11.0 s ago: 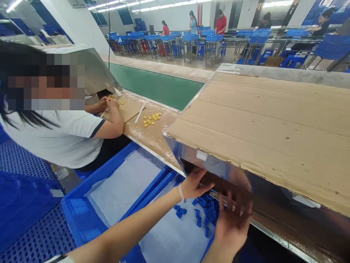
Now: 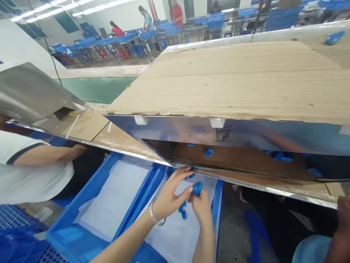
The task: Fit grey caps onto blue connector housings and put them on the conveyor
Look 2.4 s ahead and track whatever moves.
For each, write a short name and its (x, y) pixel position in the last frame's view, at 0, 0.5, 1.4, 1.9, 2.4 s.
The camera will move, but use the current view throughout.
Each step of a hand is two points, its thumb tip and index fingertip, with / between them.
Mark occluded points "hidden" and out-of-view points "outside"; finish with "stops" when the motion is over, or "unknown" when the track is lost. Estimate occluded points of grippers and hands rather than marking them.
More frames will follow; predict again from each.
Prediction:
left hand: (188, 184)/(191, 171) (186, 214)/(185, 195) (182, 229)/(188, 215) (183, 225)/(191, 212) (192, 182)/(197, 177)
right hand: (190, 169)/(193, 178) (192, 204)/(198, 202) (180, 215)/(182, 208) (187, 215)/(191, 208) (216, 165)/(220, 161)

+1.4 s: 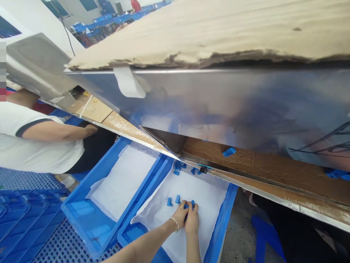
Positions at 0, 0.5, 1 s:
small bunch of blue connector housings: (188, 207) (191, 218) hidden
left hand: (186, 225)/(193, 212) (188, 229)/(198, 217) (205, 187)/(211, 181)
right hand: (184, 209)/(187, 203) (193, 219)/(198, 211) (242, 172)/(243, 166)

